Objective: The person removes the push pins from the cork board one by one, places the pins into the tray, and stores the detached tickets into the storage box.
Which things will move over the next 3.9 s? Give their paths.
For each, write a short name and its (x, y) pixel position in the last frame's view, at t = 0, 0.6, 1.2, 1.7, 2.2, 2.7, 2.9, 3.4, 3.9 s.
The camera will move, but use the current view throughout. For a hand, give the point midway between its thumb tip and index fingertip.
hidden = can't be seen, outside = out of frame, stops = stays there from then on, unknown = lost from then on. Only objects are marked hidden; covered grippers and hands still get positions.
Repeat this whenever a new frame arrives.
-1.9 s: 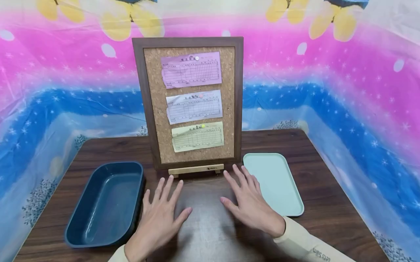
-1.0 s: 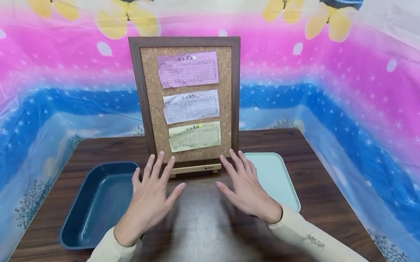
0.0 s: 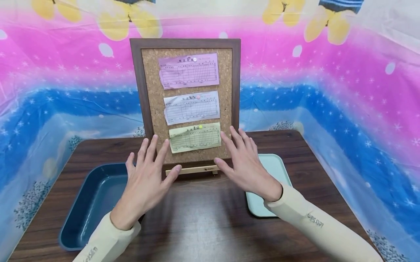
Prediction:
right hand: (214, 145) (215, 134) (213, 122) (208, 114) (206, 106) (202, 100) (202, 94) (197, 86) (193, 78)

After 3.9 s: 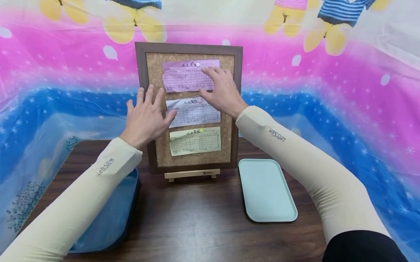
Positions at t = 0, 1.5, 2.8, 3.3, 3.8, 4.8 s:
pink paper ticket: (192, 76) (191, 76) (191, 77) (188, 76) (183, 74) (180, 77)
left hand: (168, 100) (164, 78) (164, 74) (161, 73) (154, 71) (149, 76)
right hand: (197, 82) (194, 69) (195, 69) (196, 70) (204, 70) (224, 74)

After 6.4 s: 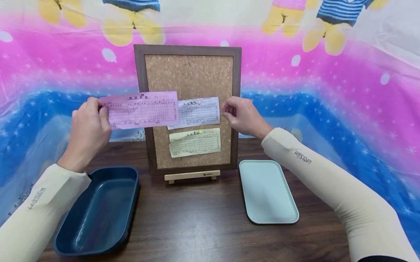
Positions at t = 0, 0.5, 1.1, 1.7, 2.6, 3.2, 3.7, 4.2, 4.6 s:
pink paper ticket: (139, 110) (130, 128) (121, 146) (105, 163) (110, 191) (120, 191) (123, 193) (124, 198) (126, 206)
left hand: (108, 108) (102, 126) (87, 143) (71, 161) (85, 191) (99, 204) (107, 216) (108, 216) (117, 198)
right hand: (219, 115) (227, 123) (237, 138) (243, 151) (247, 167) (246, 175) (245, 177) (246, 178) (244, 175)

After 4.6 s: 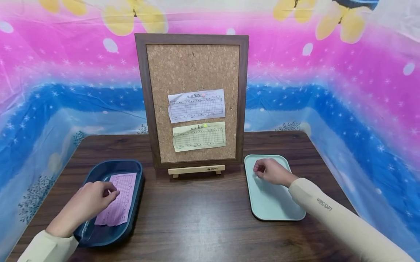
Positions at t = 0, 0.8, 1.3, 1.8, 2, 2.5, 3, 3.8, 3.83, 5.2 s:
left hand: (120, 192) (134, 175) (138, 168) (150, 156) (151, 147) (158, 131) (158, 121) (167, 113) (167, 113) (169, 107)
right hand: (249, 171) (240, 160) (235, 155) (228, 149) (225, 145) (218, 132) (212, 126) (205, 110) (205, 109) (199, 97)

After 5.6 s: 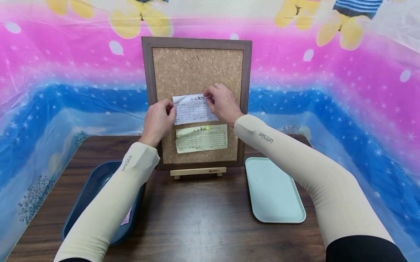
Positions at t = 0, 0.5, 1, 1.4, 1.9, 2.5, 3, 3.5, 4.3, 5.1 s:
white paper ticket: (199, 108) (199, 108) (199, 109) (199, 109) (198, 109) (199, 109) (197, 107) (190, 106) (171, 107) (145, 118)
left hand: (173, 109) (173, 109) (173, 109) (173, 109) (173, 109) (173, 108) (171, 106) (163, 106) (143, 107) (116, 118)
right hand: (203, 100) (202, 101) (203, 100) (203, 101) (202, 100) (202, 101) (205, 102) (213, 103) (230, 107) (249, 116)

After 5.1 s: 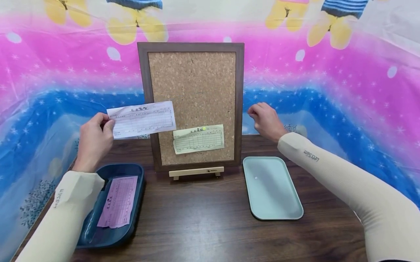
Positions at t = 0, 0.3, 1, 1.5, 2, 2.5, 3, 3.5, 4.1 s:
white paper ticket: (142, 120) (135, 125) (114, 148) (109, 172) (110, 184) (101, 193) (104, 197) (112, 200) (115, 202)
left hand: (115, 121) (108, 127) (85, 149) (80, 173) (79, 184) (69, 188) (79, 204) (94, 213) (107, 190)
right hand: (244, 116) (246, 121) (249, 138) (249, 150) (247, 157) (247, 164) (246, 166) (245, 166) (244, 155)

